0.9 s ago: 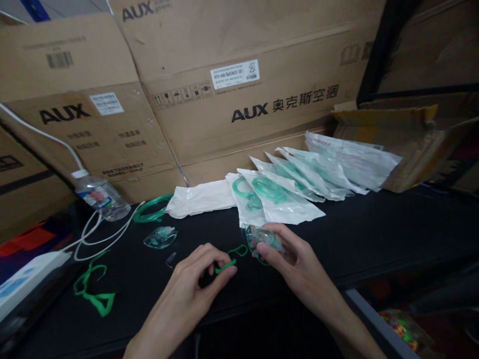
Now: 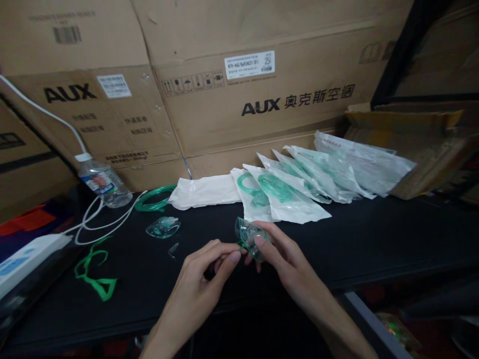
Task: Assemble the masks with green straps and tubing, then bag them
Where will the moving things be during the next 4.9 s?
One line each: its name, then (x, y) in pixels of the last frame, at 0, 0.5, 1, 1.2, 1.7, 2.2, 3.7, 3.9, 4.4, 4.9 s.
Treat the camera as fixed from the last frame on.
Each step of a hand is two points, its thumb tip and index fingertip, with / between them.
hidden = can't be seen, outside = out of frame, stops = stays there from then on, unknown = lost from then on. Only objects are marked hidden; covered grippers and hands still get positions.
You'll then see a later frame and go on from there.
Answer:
clear green oxygen mask: (251, 237) (250, 240) (249, 241) (246, 244) (242, 244) (245, 250) (238, 253) (242, 247) (245, 246) (240, 269)
green elastic strap: (241, 249) (240, 253) (241, 255) (238, 253) (240, 255) (235, 264) (233, 259) (233, 261) (234, 263) (220, 259)
left hand: (238, 256)/(243, 259) (233, 258)/(240, 254) (237, 257)/(243, 263) (239, 259)/(243, 266) (242, 262)/(244, 267) (238, 269)/(239, 247) (229, 263)/(231, 257) (229, 264)/(232, 255) (238, 270)/(237, 245) (218, 237)/(224, 234)
right hand: (255, 237)/(247, 230) (251, 241)/(244, 231) (248, 245)/(243, 232) (245, 249)/(240, 235) (248, 256)/(244, 255) (249, 256)/(245, 260) (264, 243)/(261, 252) (253, 252)/(251, 236) (246, 258)/(244, 243) (251, 283)/(238, 257)

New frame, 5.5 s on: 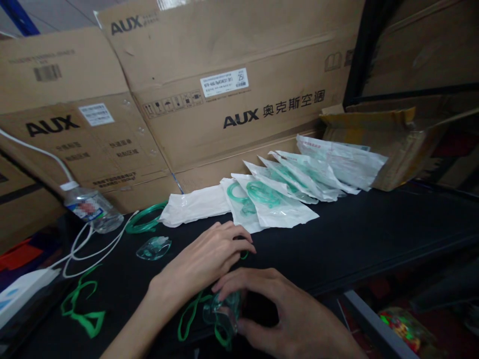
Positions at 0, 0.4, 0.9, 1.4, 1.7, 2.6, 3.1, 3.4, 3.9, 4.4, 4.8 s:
clear green oxygen mask: (225, 310) (226, 309) (229, 261) (231, 257) (230, 258) (228, 263) (230, 262) (228, 265) (225, 270) (227, 262) (227, 263)
green elastic strap: (192, 311) (193, 315) (202, 275) (214, 271) (215, 267) (208, 271) (207, 270) (208, 270) (211, 258) (214, 270) (215, 272)
left hand: (239, 253)/(256, 256) (243, 258)/(249, 259) (202, 222)/(211, 215) (215, 251)/(224, 247) (212, 253)/(217, 253) (213, 255)/(215, 255) (207, 257)/(211, 258) (212, 258)/(215, 261) (218, 263)/(219, 248) (225, 273)/(228, 254) (227, 277)/(228, 256)
right hand: (243, 329)/(218, 302) (241, 331)/(219, 303) (240, 272)/(234, 253) (232, 280)/(236, 256) (235, 289)/(232, 261) (235, 294)/(229, 265) (236, 293)/(229, 268) (235, 297)/(228, 270) (230, 305)/(232, 268) (227, 269)/(219, 261) (228, 265)/(221, 265)

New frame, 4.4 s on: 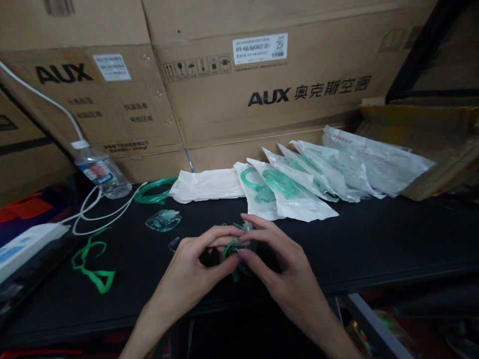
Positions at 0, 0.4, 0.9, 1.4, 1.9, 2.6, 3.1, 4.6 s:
clear green oxygen mask: (244, 244) (243, 246) (243, 248) (242, 250) (242, 246) (270, 220) (231, 226) (258, 256)
green elastic strap: (231, 250) (231, 252) (232, 251) (233, 248) (226, 249) (217, 240) (207, 257) (221, 277)
left hand: (240, 255)/(245, 237) (242, 259)/(245, 239) (238, 255)/(240, 245) (235, 254)/(237, 246) (235, 251)/(238, 242) (201, 256)/(197, 241) (198, 276)/(206, 277) (167, 196)/(164, 192)
right hand: (244, 252)/(238, 242) (244, 248)/(240, 247) (253, 244)/(247, 250) (268, 240)/(264, 248) (264, 249)/(263, 247) (263, 232)/(261, 212) (240, 237)/(230, 214) (261, 269)/(253, 246)

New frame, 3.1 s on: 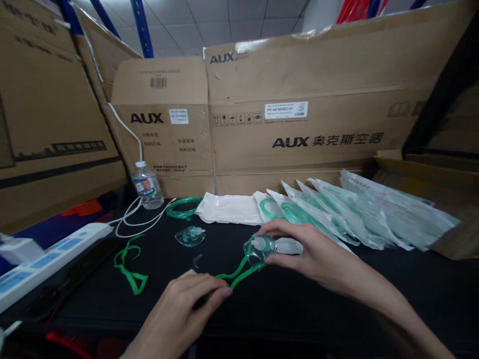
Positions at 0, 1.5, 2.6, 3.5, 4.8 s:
clear green oxygen mask: (259, 249) (279, 285) (303, 279) (305, 288) hidden
green elastic strap: (236, 274) (244, 298) (264, 301) (278, 301) (247, 319)
coiled green tubing: (185, 206) (192, 203) (217, 199) (246, 266) (237, 270)
left hand: (224, 292)/(230, 296) (194, 213)/(191, 209) (221, 217)/(217, 210) (213, 284)/(232, 276) (245, 283)/(248, 280)
right hand: (267, 260)/(258, 238) (282, 298)/(273, 274) (304, 294)/(299, 275) (289, 293)/(287, 284) (256, 308)/(249, 304)

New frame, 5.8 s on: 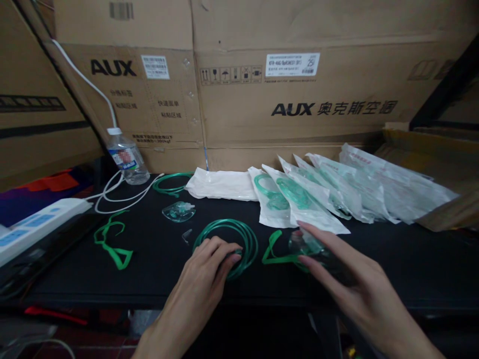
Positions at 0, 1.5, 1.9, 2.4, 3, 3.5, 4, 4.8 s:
clear green oxygen mask: (307, 245) (271, 264) (270, 266) (268, 269) (268, 268) (271, 264) (267, 268) (271, 262)
left hand: (235, 256)/(242, 252) (238, 265)/(243, 258) (239, 267)/(243, 260) (237, 266)/(246, 261) (239, 268)/(244, 264) (235, 264)/(239, 259) (229, 260)/(238, 265) (228, 260)/(237, 257)
right hand: (304, 259)/(298, 227) (260, 274)/(250, 266) (260, 272)/(251, 268) (261, 271)/(253, 268) (257, 271)/(251, 267) (258, 268)/(256, 269) (258, 272)/(250, 265) (256, 267)/(252, 264)

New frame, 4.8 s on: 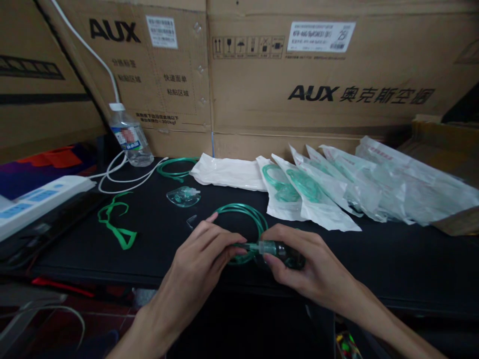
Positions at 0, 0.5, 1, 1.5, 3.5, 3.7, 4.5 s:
clear green oxygen mask: (281, 254) (281, 257) (284, 255) (276, 254) hidden (321, 276) (314, 271)
green elastic strap: hidden hidden hidden (301, 282) hidden (306, 250) (297, 260)
coiled green tubing: (239, 232) (239, 231) (240, 232) (238, 234) (253, 270) (257, 275) (269, 285)
left hand: (235, 248)/(245, 246) (237, 246)/(250, 252) (243, 247)/(258, 250) (243, 249)/(259, 243) (224, 243)/(230, 239) (230, 246)/(240, 233) (246, 252)/(256, 242)
right hand: (265, 258)/(260, 254) (272, 258)/(263, 249) (268, 260)/(262, 256) (263, 241)/(265, 256) unknown

